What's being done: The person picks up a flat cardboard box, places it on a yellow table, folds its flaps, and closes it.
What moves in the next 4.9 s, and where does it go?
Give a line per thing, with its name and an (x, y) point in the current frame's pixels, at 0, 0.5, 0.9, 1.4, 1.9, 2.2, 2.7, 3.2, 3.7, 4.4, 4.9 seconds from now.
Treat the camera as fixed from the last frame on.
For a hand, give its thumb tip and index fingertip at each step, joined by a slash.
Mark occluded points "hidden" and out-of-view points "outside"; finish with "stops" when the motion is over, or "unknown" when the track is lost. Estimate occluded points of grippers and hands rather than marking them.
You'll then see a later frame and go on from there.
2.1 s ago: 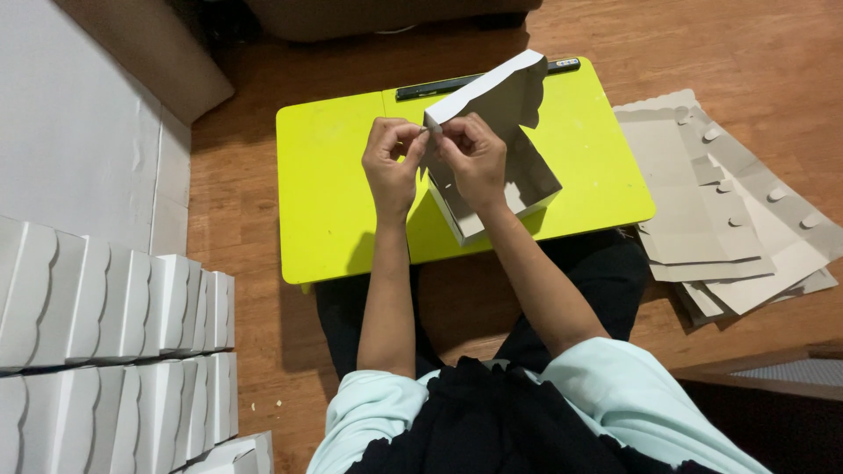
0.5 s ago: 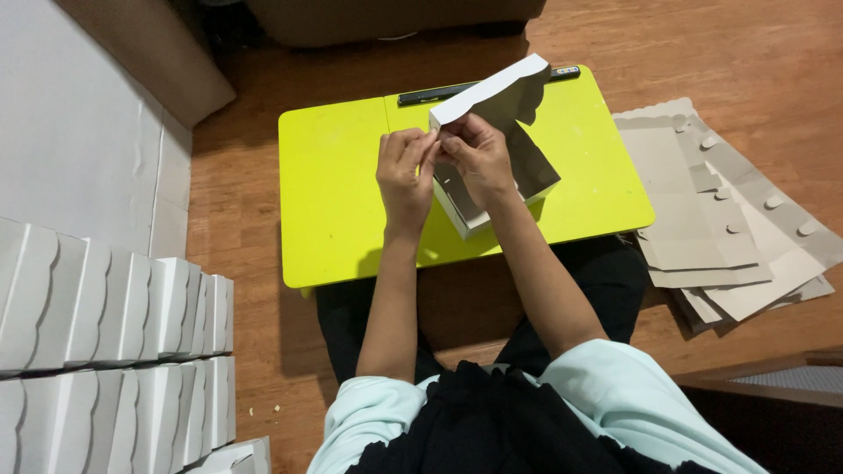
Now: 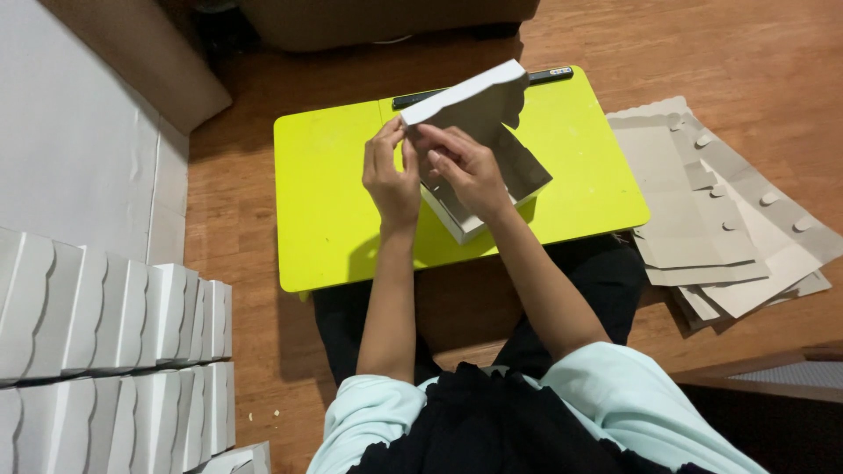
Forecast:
white cardboard box with scalloped lid: (479, 150) (453, 165) (453, 172) (458, 183) (455, 164) (454, 160) (457, 175) (454, 169) (452, 172) (443, 133) (445, 129)
left hand: (410, 136)/(404, 133) (387, 125)/(385, 130) (389, 122)/(381, 119) (395, 135)/(392, 115) (395, 141)/(401, 150) (402, 145)/(401, 156) (405, 153)/(407, 132) (397, 139)/(404, 126) (413, 176)/(385, 129) (406, 145)/(385, 112) (410, 151)/(388, 118)
right hand: (427, 154)/(419, 126) (496, 147)/(510, 106) (487, 149)/(487, 164) (483, 160)/(485, 172) (510, 157)/(502, 155) (510, 149)/(507, 153) (512, 152)/(508, 131) (510, 145)/(503, 130) (503, 152)/(504, 130) (492, 120)/(498, 95) (504, 138)/(508, 94)

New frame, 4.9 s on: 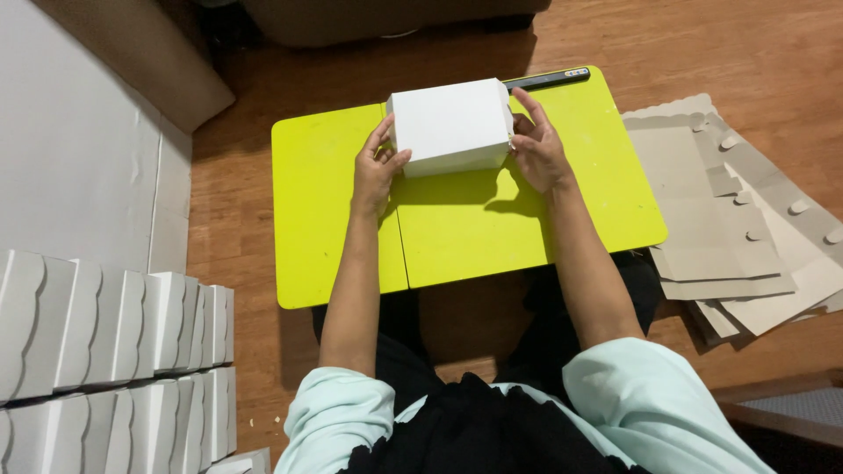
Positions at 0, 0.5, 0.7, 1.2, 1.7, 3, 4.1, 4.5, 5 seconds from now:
left hand: (414, 151)/(391, 116) (417, 147)/(394, 113) (418, 146)/(394, 114) (408, 139)/(384, 112) (414, 140)/(384, 107) (393, 149)/(384, 114) stops
right hand: (511, 137)/(517, 90) (506, 135)/(514, 91) (506, 132)/(515, 94) (497, 133)/(498, 109) (500, 127)/(494, 99) (524, 117)/(523, 109) (523, 119)/(519, 109) (519, 121)/(516, 109) (512, 128)/(509, 112)

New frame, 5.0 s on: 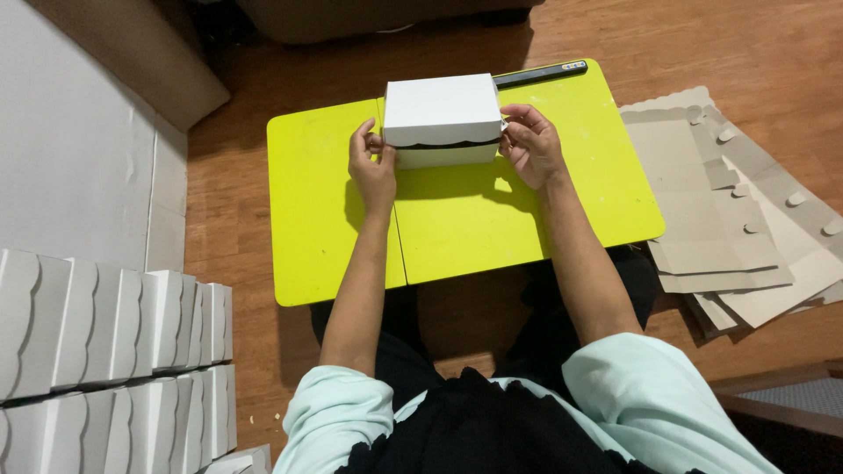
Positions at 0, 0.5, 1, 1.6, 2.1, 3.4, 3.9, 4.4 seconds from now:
left hand: (389, 147)/(375, 123) (389, 142)/(383, 139) (394, 148)/(380, 130) (391, 146)/(376, 134) (468, 154)/(468, 134) (403, 157)/(388, 134) (391, 145)/(382, 131) (387, 144)/(390, 145)

